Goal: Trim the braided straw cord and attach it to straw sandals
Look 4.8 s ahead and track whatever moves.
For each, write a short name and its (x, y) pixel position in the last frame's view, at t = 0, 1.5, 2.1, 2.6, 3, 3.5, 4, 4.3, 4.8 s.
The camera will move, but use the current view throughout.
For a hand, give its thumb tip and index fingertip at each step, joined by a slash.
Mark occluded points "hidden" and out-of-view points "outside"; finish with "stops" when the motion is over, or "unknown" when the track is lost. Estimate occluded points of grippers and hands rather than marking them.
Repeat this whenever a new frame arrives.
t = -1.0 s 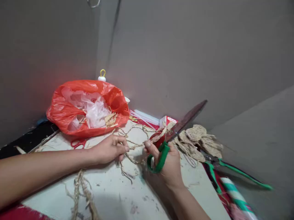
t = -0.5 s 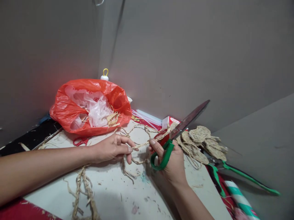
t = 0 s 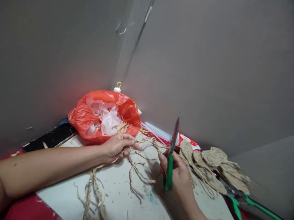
scissors with green and orange handles: (171, 150) (152, 154) (155, 153) (152, 153) (153, 152) (152, 153) (156, 152) (169, 150) (165, 151)
braided straw cord: (136, 143) (125, 144) (125, 143) (124, 143) (125, 144) (125, 144) (126, 142) (133, 142) (142, 166)
left hand: (136, 142)/(134, 142) (132, 139)/(133, 140) (132, 138)/(132, 137) (130, 138)/(134, 136) (131, 140)/(132, 139) (132, 139)/(133, 138) (131, 139)/(134, 137) (134, 143)/(138, 140) (139, 167)/(149, 170)
right hand: (159, 154)/(162, 159) (151, 161)/(158, 157) (155, 160)/(159, 159) (152, 163)/(157, 159) (152, 160)/(160, 158) (151, 162)/(157, 158) (153, 160)/(160, 161) (158, 154)/(162, 164) (150, 159)/(152, 162)

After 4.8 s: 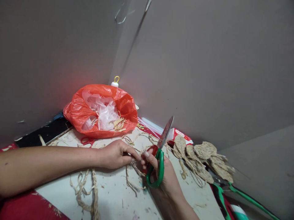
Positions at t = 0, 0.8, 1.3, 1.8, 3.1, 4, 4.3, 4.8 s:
scissors with green and orange handles: (160, 145) (177, 146) (184, 148) (175, 146) (181, 145) (146, 148) stops
braided straw cord: (138, 159) (141, 155) (143, 156) (143, 156) (145, 155) (120, 140) stops
left hand: (135, 160)/(144, 163) (138, 155)/(144, 157) (144, 158)/(140, 158) (143, 158)/(140, 157) (141, 154)/(140, 155) (129, 126)/(128, 131) (131, 130)/(132, 131) (130, 131)/(131, 130)
right hand: (146, 152)/(148, 155) (155, 151)/(160, 151) (158, 151)/(164, 151) (151, 151)/(158, 152) (158, 148)/(163, 150) (146, 156)/(152, 153) (147, 154)/(153, 150) (146, 156)/(154, 156)

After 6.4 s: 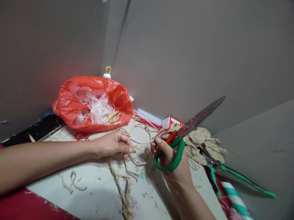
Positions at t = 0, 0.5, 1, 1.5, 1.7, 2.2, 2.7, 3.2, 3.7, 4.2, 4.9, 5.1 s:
scissors with green and orange handles: (182, 131) (182, 133) (179, 135) (178, 133) (167, 135) (193, 133) (189, 132) (152, 138) (146, 139) (142, 138) (151, 135) (147, 137)
braided straw cord: (137, 148) (138, 145) (136, 145) (137, 144) (137, 146) (141, 143) (142, 145) (122, 134) (121, 133) stops
left hand: (136, 151)/(133, 153) (136, 149)/(137, 152) (136, 150)/(136, 153) (136, 146)/(137, 153) (135, 146)/(139, 153) (136, 145)/(137, 147) (138, 147)/(144, 154) (127, 125)/(128, 129) (126, 125)/(126, 127) (127, 126)/(125, 126) (126, 123)/(124, 124) (125, 125)/(123, 126)
right hand: (157, 139)/(162, 137) (156, 140)/(161, 138) (153, 141)/(158, 139) (153, 139)/(157, 139) (144, 143)/(149, 142) (163, 137)/(169, 138) (160, 137)/(166, 137) (142, 146)/(151, 147) (144, 147)/(149, 143) (143, 145)/(149, 142) (146, 142)/(153, 148) (143, 143)/(149, 147)

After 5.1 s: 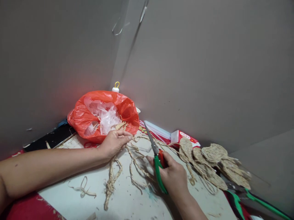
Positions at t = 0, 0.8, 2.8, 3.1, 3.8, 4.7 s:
scissors with green and orange handles: (156, 151) (147, 151) (263, 156) (291, 165) outside outside
braided straw cord: (130, 142) (127, 145) (153, 156) (160, 151) (162, 154) (147, 166)
left hand: (134, 137)/(132, 138) (129, 130)/(127, 139) (135, 166)/(135, 170) (137, 156)/(142, 155) (132, 152)/(124, 149) (85, 177)/(85, 177)
right hand: (151, 157)/(158, 162) (149, 161)/(154, 157) (212, 148)/(218, 151) (234, 149)/(241, 156) (276, 163)/(280, 168) (271, 166)/(284, 170)

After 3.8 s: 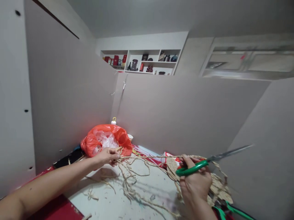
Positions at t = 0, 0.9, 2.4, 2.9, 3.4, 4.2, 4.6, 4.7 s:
scissors with green and orange handles: (209, 160) (209, 161) hidden hidden (203, 146) (204, 140) (210, 147) (212, 147)
braided straw cord: (138, 158) (128, 160) (144, 147) (143, 151) (140, 148) (137, 147) stops
left hand: (122, 157)/(119, 159) (99, 161)/(98, 167) (123, 157)/(122, 155) (124, 158)/(124, 151) (118, 156)/(117, 152) (112, 157)/(111, 154) (102, 150)/(102, 147) (101, 150)/(102, 146)

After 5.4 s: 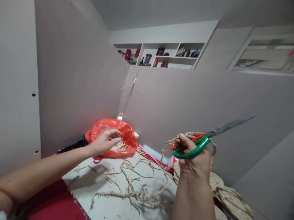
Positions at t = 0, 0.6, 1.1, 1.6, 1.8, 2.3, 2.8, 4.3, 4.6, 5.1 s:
scissors with green and orange handles: (209, 134) (150, 139) (144, 152) (145, 151) (146, 152) (142, 152) hidden (146, 171) (145, 171) (150, 168)
braided straw cord: (162, 160) (137, 153) (134, 162) (133, 161) (133, 159) (131, 161) (132, 158) (125, 164) (126, 163) (127, 161)
left hand: (121, 140)/(122, 137) (136, 154)/(136, 156) (134, 161)/(134, 165) (130, 160)/(131, 161) (130, 160)/(131, 160) (131, 162)/(133, 162) (129, 157)/(132, 158) (129, 154)/(130, 154) (129, 154)/(130, 153) (130, 152)/(132, 154)
right hand: (179, 135)/(187, 137) (140, 145)/(147, 146) (135, 156)/(139, 161) (136, 158)/(141, 159) (137, 157)/(141, 159) (132, 159)/(138, 160) unknown

